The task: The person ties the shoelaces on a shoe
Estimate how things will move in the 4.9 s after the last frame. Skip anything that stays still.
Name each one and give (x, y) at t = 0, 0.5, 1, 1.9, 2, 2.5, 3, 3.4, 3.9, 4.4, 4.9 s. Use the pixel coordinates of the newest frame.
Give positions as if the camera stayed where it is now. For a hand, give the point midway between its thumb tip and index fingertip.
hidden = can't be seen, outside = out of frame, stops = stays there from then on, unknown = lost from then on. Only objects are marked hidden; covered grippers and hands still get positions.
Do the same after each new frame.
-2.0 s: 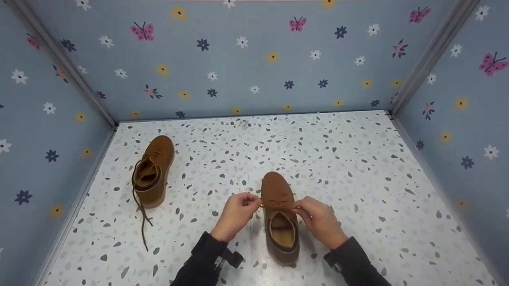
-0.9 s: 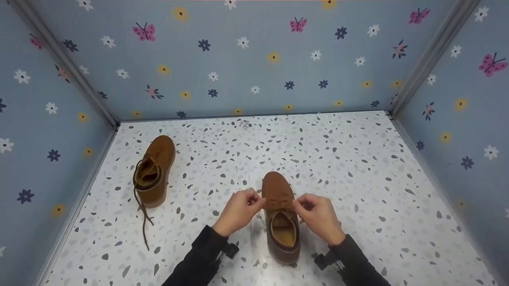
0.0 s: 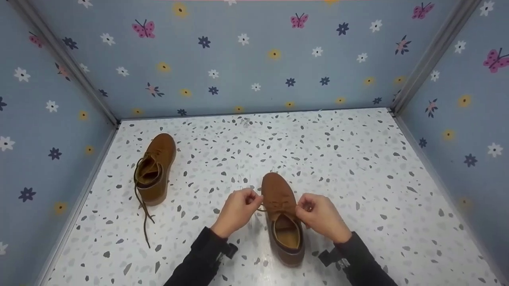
left hand: (255, 198) (252, 194) (251, 193) (250, 200) (251, 199) (249, 198) (246, 199) (255, 196) (248, 197) (243, 204) (243, 205)
right hand: (292, 207) (294, 200) (300, 201) (295, 202) (295, 204) (303, 204) (303, 208) (297, 204) (301, 205) (302, 212) (303, 213)

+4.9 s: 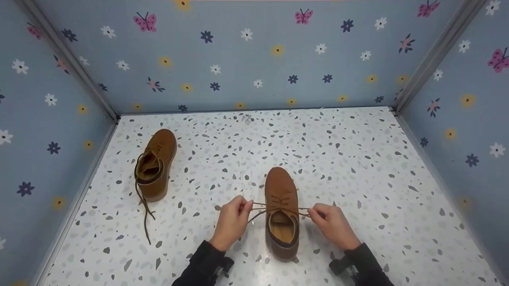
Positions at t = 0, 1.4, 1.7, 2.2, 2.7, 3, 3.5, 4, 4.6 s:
brown lace-up shoe: (282, 212) (281, 213) (281, 213) (281, 213) (282, 213) (281, 213) (288, 205) (298, 175) (305, 149)
left hand: (245, 203) (245, 205) (247, 198) (245, 198) (255, 212) (268, 224) (278, 213) (294, 184) (302, 156)
right hand: (305, 210) (305, 212) (306, 204) (307, 207) (304, 216) (289, 232) (292, 223) (300, 189) (304, 162)

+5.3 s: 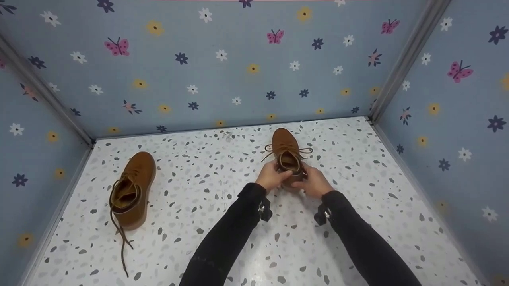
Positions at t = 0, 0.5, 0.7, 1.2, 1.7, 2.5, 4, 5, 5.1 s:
brown lace-up shoe: (133, 191) (133, 191) (133, 191) (133, 191) (135, 191) (138, 191) (254, 219) (257, 226) (257, 226)
left hand: (283, 162) (276, 168) (261, 172) (192, 175) unknown
right hand: (288, 169) (295, 169) (302, 172) (296, 194) (289, 199) (283, 206) (259, 211) (261, 220) (260, 222)

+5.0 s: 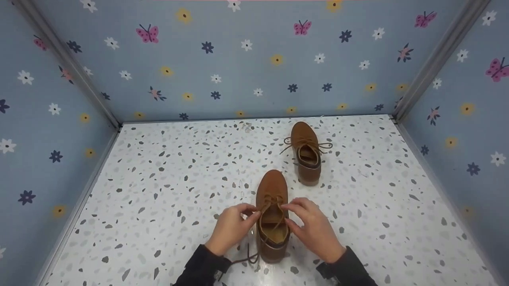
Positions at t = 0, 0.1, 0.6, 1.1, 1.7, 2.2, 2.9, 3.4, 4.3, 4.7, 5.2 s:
left hand: (254, 208) (253, 210) (249, 211) (238, 203) (235, 208) (253, 204) (239, 204) (233, 208) (240, 215) (246, 211) (245, 188)
right hand: (278, 210) (277, 211) (285, 216) (304, 194) (317, 201) (283, 205) (296, 202) (303, 203) (298, 210) (295, 216) (299, 190)

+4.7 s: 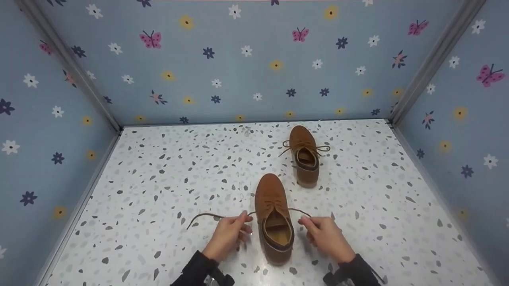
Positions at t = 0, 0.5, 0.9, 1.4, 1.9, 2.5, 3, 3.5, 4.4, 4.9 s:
left hand: (245, 212) (245, 189) (248, 169) (250, 191) (248, 193) (249, 195) (249, 196) (248, 191) (313, 174) (289, 164)
right hand: (294, 217) (298, 192) (300, 194) (301, 198) (309, 197) (314, 196) (318, 196) (315, 182) (332, 187) (338, 188)

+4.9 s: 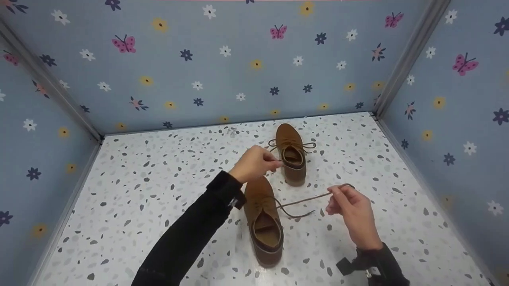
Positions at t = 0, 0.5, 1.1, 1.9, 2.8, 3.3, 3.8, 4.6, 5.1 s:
left hand: (273, 164) (226, 191) (221, 193) (230, 194) (246, 196) (248, 196) (250, 202) stops
right hand: (323, 186) (317, 176) (257, 147) (274, 182) (278, 205) (291, 190) (289, 189) (282, 196) (283, 199)

